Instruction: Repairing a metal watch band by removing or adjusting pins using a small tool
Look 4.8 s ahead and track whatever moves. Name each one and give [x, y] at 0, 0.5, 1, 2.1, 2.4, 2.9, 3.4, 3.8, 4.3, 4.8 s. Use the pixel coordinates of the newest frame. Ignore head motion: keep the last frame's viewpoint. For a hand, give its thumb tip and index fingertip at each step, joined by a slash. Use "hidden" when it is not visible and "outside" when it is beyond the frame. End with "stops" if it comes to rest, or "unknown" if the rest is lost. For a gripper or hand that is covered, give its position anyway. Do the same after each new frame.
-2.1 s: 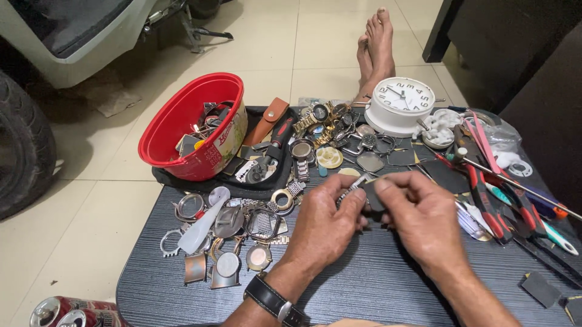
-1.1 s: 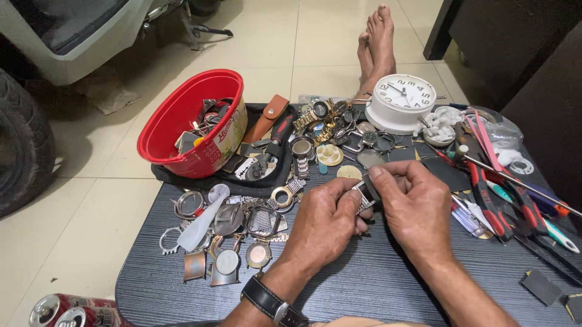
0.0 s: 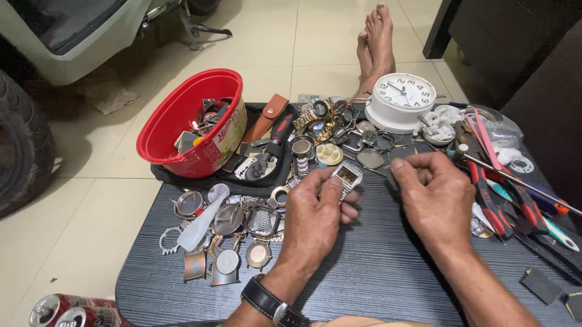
square silver calculator watch: [346, 179] [325, 182] [335, 186] [326, 187] hidden hidden hidden [325, 184] stops
small dark sandpaper piece: [387, 177] [409, 165] [416, 169] stops
small silver pin tool: hidden hidden hidden hidden [424, 198] [424, 198] [424, 198] [424, 178] hidden hidden
left hand: [332, 180]/[342, 174] [324, 190]/[323, 175] [334, 198]/[329, 177] [323, 198]/[316, 175] [345, 211]/[336, 184] [349, 224]/[347, 183] [348, 204]/[344, 181] [304, 161]/[298, 152] [305, 154]/[298, 148] [305, 146]/[294, 136]
right hand: [396, 167]/[402, 166] [427, 164]/[424, 158] [376, 204]/[375, 198] [378, 182]/[379, 176] [322, 209]/[320, 204] [329, 235]/[322, 231] [421, 197]/[425, 197] [431, 189]/[442, 194] [395, 196]/[387, 189] [394, 197]/[386, 191]

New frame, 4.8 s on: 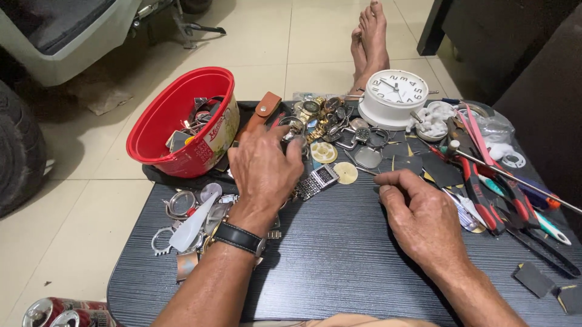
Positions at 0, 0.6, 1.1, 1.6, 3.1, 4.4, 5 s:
round silver watch with metal band: [293, 144] [293, 144] [295, 139] [298, 134] [344, 167] [355, 171] [361, 177]
dark round watch case: [290, 126] hidden hidden hidden [281, 145] stops
left hand: [297, 143]/[286, 132] [273, 148]/[271, 147] [299, 150]/[289, 146] [293, 117]/[288, 125] [351, 179]/[343, 148] [339, 170]/[346, 158] [346, 192]/[355, 149]
right hand: [386, 192]/[379, 187] [377, 196]/[375, 189] [386, 190]/[380, 175] [386, 191]/[378, 182] [373, 185]/[376, 160] [389, 191]/[379, 161] [391, 189]/[388, 159]

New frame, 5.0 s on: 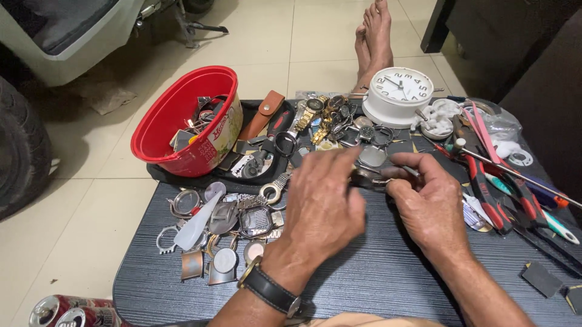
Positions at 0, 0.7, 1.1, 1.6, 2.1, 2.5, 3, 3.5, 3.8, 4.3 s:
round silver watch with metal band: [366, 176] [370, 187] [370, 186] [373, 180] [376, 176] [395, 176] [372, 182] [375, 187] [368, 186] [364, 189]
small silver pin tool: hidden [424, 170] [410, 175] [413, 173] hidden hidden hidden [406, 176] [398, 181] [395, 174]
left hand: [350, 191]/[359, 148] [375, 191]/[372, 187] [376, 192]/[371, 188] [375, 185]/[369, 189] [372, 184]/[376, 163] [381, 189]/[385, 166] [375, 188]/[376, 173] [377, 193]/[377, 186] [374, 190]/[372, 187] [366, 195]/[367, 187]
right hand: [395, 188]/[392, 158] [415, 163]/[406, 167] [402, 175]/[394, 178] [408, 170]/[397, 167] [406, 184]/[392, 175] [404, 159]/[399, 166] [377, 177]/[377, 166] [394, 159]/[392, 172] [420, 163]/[408, 157] [388, 177]/[379, 180]

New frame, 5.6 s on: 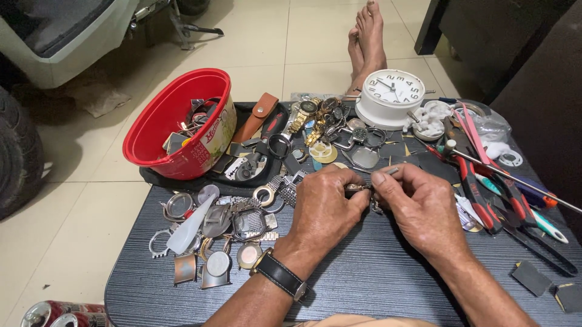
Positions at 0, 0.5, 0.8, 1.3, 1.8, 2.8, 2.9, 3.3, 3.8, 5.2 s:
round silver watch with metal band: [356, 187] [357, 186] [355, 185] [357, 187] [357, 186] [369, 175] [368, 175] [360, 171] [358, 175] [356, 176]
small silver pin tool: [387, 174] [376, 180] [377, 181] [377, 180] [376, 179] hidden hidden hidden hidden hidden
left hand: [362, 194]/[359, 187] [356, 193]/[356, 189] [355, 191]/[357, 187] [353, 195]/[356, 188] [357, 192]/[361, 187] [371, 184]/[368, 177] [372, 183]/[370, 177] [364, 175]/[363, 174] [362, 179]/[361, 178] [350, 173]/[352, 174]
right hand: [376, 181]/[372, 185] [369, 185]/[375, 187] [368, 185]/[376, 189] [372, 185]/[378, 186] [371, 184]/[376, 187] [371, 201]/[375, 161] [369, 189]/[369, 160] [366, 197]/[372, 168] [363, 198]/[372, 173] [372, 200]/[378, 175]

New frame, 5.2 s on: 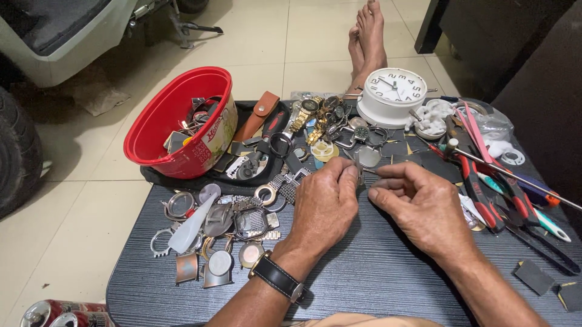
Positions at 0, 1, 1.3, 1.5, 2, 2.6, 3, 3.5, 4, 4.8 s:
small silver pin tool: hidden hidden [404, 180] [405, 177] [385, 176] [386, 178] [398, 169] [408, 173] [402, 183] [405, 173]
left hand: [352, 172]/[354, 173] [359, 178]/[360, 183] [363, 190]/[358, 182] [360, 186]/[360, 184] [352, 193]/[362, 172] [353, 189]/[365, 169] [364, 199]/[372, 159] [371, 188]/[369, 178] [371, 184]/[363, 176] [373, 187]/[370, 184]
right hand: [374, 200]/[380, 175] [408, 169]/[409, 171] [397, 188]/[403, 186] [397, 186]/[398, 180] [379, 188]/[385, 187] [372, 189]/[375, 187] [385, 178]/[382, 184] [394, 179]/[376, 174] [382, 190]/[379, 192] [411, 178]/[398, 178]

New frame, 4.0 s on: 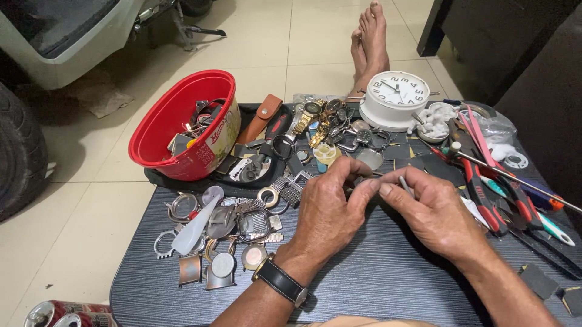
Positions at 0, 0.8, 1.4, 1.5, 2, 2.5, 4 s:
round silver watch with metal band: [360, 182] [369, 186] [369, 186] [369, 185] [374, 178] [373, 178] [369, 184]
small silver pin tool: [405, 185] [407, 175] [410, 168] [410, 169] [393, 206] hidden [390, 174]
left hand: [374, 186]/[365, 178] [375, 190]/[372, 186] [378, 190]/[375, 188] [377, 189]/[375, 188] [371, 184]/[375, 182] [372, 188]/[379, 171] [370, 190]/[370, 191]
right hand: [385, 192]/[381, 194] [413, 180]/[401, 180] [411, 175]/[412, 153] [414, 172]/[415, 151] [388, 185]/[382, 193] [388, 184]/[381, 199] [408, 169]/[410, 164]

